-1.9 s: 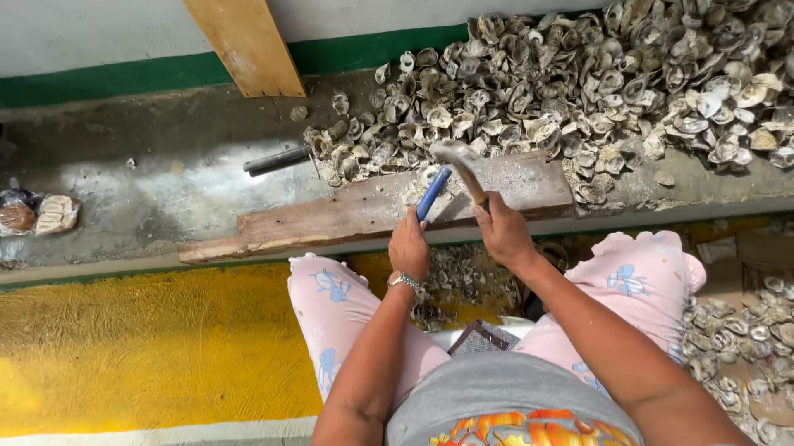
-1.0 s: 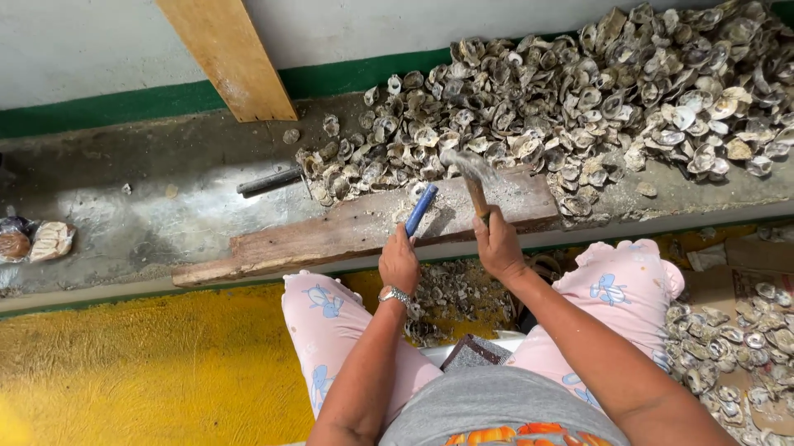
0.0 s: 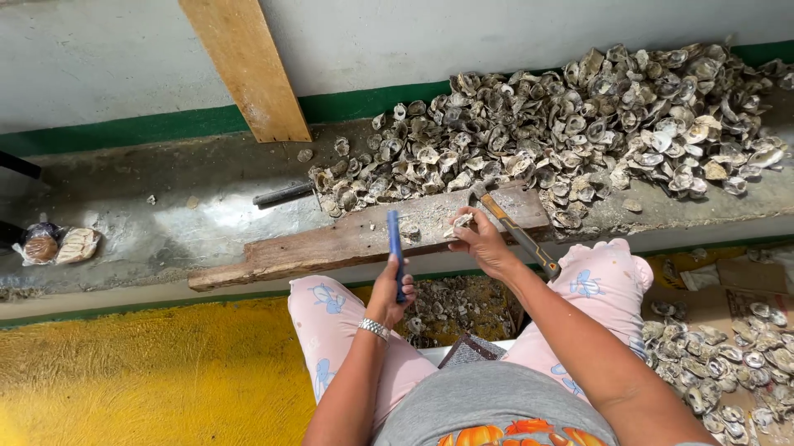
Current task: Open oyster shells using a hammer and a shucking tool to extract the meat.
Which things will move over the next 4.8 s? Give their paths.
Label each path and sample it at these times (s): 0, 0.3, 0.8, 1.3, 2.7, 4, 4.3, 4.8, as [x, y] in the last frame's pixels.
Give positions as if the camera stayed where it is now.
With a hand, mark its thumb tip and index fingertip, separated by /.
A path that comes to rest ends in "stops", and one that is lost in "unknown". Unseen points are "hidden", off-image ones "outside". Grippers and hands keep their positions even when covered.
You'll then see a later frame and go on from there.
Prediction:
claw hammer with orange and gray handle: [509, 227] [509, 227] [509, 227] [509, 227] [499, 211] [487, 208] [494, 214] [494, 214]
blue tube-handled shucking tool: [396, 248] [402, 234] [420, 243] [422, 240] [396, 238] [405, 240] [426, 245] [413, 237]
gray-white oyster shell: [460, 224] [475, 233] [474, 239] [483, 234] [416, 228] [416, 228] [455, 230] [478, 226]
left hand: [396, 257]/[408, 266] [403, 257]/[398, 251] [418, 265]/[407, 250] [416, 264]/[415, 254] [396, 260]/[387, 262] [401, 261]/[394, 257] [417, 266]/[411, 255] [411, 261]/[404, 249]
right hand: [449, 234]/[454, 212] [460, 249]/[470, 217] [460, 257]/[468, 222] [465, 243]/[478, 212] [516, 242]/[528, 231] [501, 230]/[512, 213] [465, 226]/[469, 220] [476, 226]/[474, 221]

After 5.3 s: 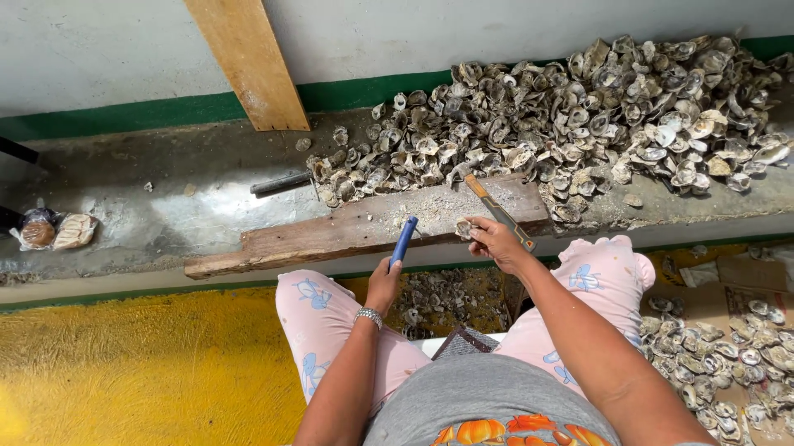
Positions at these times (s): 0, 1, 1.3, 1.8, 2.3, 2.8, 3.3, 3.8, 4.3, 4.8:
blue tube-handled shucking tool: [402, 244] [390, 234] [411, 240] [357, 232] [354, 210] [353, 211] [368, 205] [360, 193] [378, 196] [423, 200]
weathered notched wooden plank: [375, 227] [375, 227] [375, 227] [375, 227] [372, 212] [366, 212] [373, 221] [368, 227] stops
gray-white oyster shell: [466, 229] [472, 247] [649, 235] hidden hidden hidden hidden hidden hidden hidden
gray-white oyster shell: hidden hidden hidden hidden hidden hidden hidden [499, 135] [471, 140] [433, 195]
left hand: [396, 260]/[396, 261] [385, 253]/[392, 256] [400, 256]/[408, 262] [369, 238]/[375, 246] [363, 220]/[364, 229] [363, 217]/[372, 227] [375, 219]/[374, 227] [368, 210]/[374, 219] [381, 210]/[385, 216] [415, 212]/[411, 212]
right hand: [472, 230]/[466, 219] [480, 237]/[477, 235] [670, 238]/[670, 228] [700, 282]/[700, 281] [529, 230]/[549, 210] [528, 233]/[539, 195] [535, 224]/[552, 208] [505, 171]/[513, 170] [501, 153]/[505, 155] [473, 196]/[482, 183]

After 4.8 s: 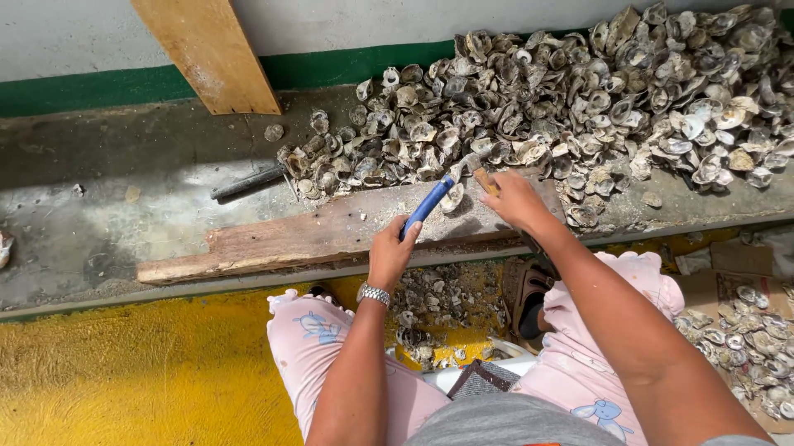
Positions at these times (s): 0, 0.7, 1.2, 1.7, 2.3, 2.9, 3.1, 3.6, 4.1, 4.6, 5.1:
claw hammer with orange and gray handle: [506, 204] [532, 183] [499, 220] [514, 203] [523, 200] stops
blue tube-handled shucking tool: [427, 207] [431, 216] [436, 220] [435, 217] [463, 237] [460, 230] [461, 225] [443, 217] [442, 213] [440, 232] [318, 220]
gray-white oyster shell: [453, 198] [453, 198] [453, 198] [453, 198] [501, 233] [503, 222] [504, 214] [501, 207] [511, 204] [730, 337] hidden
left hand: [419, 224]/[411, 220] [423, 231]/[412, 231] [424, 236]/[414, 225] [424, 236]/[412, 227] [448, 251]/[436, 237] [446, 245]/[430, 230] [449, 246]/[432, 232] [436, 234]/[427, 230] [431, 231]/[420, 226] [429, 250]/[414, 247] [319, 233]/[339, 232]
right hand: [482, 199]/[491, 183] [539, 237]/[539, 223] [514, 271]/[519, 263] [523, 244]/[532, 238] [490, 217]/[508, 232] [496, 208]/[503, 226] [491, 206]/[505, 228] [503, 200]/[512, 222] [516, 200]/[522, 220] [703, 332]/[737, 346] [660, 230]/[661, 228]

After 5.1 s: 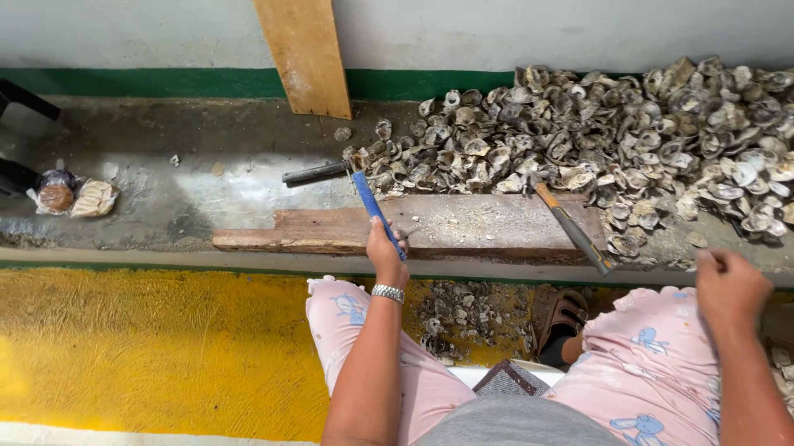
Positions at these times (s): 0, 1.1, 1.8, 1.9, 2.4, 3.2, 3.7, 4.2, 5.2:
claw hammer with orange and gray handle: [566, 223] [566, 223] [566, 223] [566, 223] [555, 214] [539, 212] [544, 214] [553, 221] [553, 221]
blue tube-handled shucking tool: [372, 207] [368, 190] [456, 206] [457, 207] [472, 216] [473, 217] [471, 217] [489, 222] [470, 200]
gray-white oyster shell: hidden hidden [497, 217] [497, 217] [497, 217] [497, 217] [497, 217] [517, 221] [738, 270]
left hand: [372, 218]/[389, 221] [374, 203]/[389, 202] [447, 219]/[441, 231] [448, 219]/[440, 230] [459, 226]/[449, 230] [462, 233]/[449, 233] [459, 234]/[448, 234] [474, 239]/[466, 236] [461, 219]/[449, 215]
right hand: [703, 260]/[704, 259] [425, 167]/[417, 165] [512, 226]/[518, 208] [536, 237]/[544, 220] [558, 236]/[569, 235] [544, 254]/[549, 246] [546, 250]/[551, 256] [526, 224]/[539, 231] [743, 280]/[758, 296]

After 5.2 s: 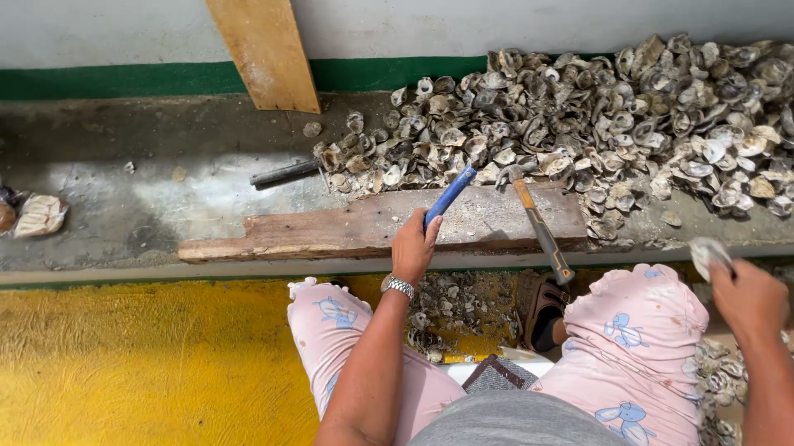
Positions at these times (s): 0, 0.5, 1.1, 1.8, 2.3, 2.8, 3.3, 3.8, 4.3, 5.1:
claw hammer with orange and gray handle: [538, 227] [538, 227] [538, 227] [538, 227] [535, 212] [558, 217] [539, 211] [520, 217] stops
blue tube-handled shucking tool: [448, 197] [346, 190] [345, 182] [447, 201] [456, 216] [458, 219] [458, 219] [479, 222] [469, 205] [346, 188]
beige-gray oyster shell: hidden hidden [448, 127] [484, 215] [484, 215] [484, 215] [484, 215] [510, 219] [521, 215] hidden
left hand: [439, 217]/[427, 213] [352, 200]/[366, 201] [351, 199]/[364, 203] [437, 217]/[431, 220] [446, 229]/[437, 227] [448, 235]/[438, 232] [448, 234]/[440, 235] [464, 239]/[457, 234] [454, 230]/[454, 227] [354, 203]/[367, 205]
right hand: [712, 263]/[725, 277] [588, 199]/[590, 196] [455, 133]/[455, 132] [518, 237]/[514, 217] [534, 240]/[542, 237] [549, 269]/[545, 268] [543, 233]/[556, 228] [506, 224]/[517, 236] [521, 216]/[530, 229] [698, 355]/[732, 356]

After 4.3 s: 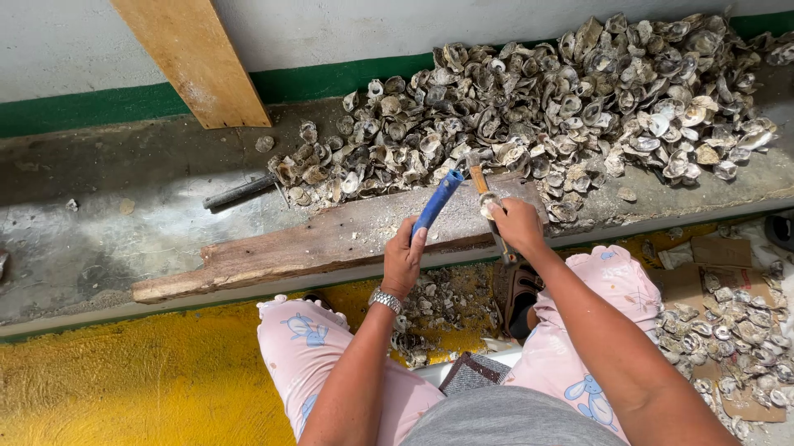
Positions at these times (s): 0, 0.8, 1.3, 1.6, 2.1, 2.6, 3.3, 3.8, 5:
claw hammer with orange and gray handle: [490, 211] [490, 211] [490, 211] [490, 211] [490, 211] [490, 211] [481, 198] [520, 212] [503, 211]
blue tube-handled shucking tool: [437, 202] [308, 198] [296, 211] [302, 209] [308, 201] [319, 199] [412, 207] [419, 218] [424, 224]
small whitish oyster shell: hidden hidden hidden hidden [368, 117] [407, 148] [431, 203] [431, 203] [440, 205]
left hand: [424, 229]/[425, 225] [319, 212]/[333, 212] [303, 221]/[318, 218] [310, 221]/[323, 217] [318, 215]/[332, 216] [331, 214]/[343, 214] [404, 228]/[396, 226] [413, 237]/[406, 233] [416, 241]/[405, 236]
right hand: [491, 206]/[502, 218] [673, 321]/[704, 318] [472, 167]/[472, 167] [394, 128]/[396, 110] [364, 131]/[366, 110] [411, 182]/[402, 167] [479, 234]/[493, 210] [510, 248]/[511, 241] [501, 227]/[512, 219]

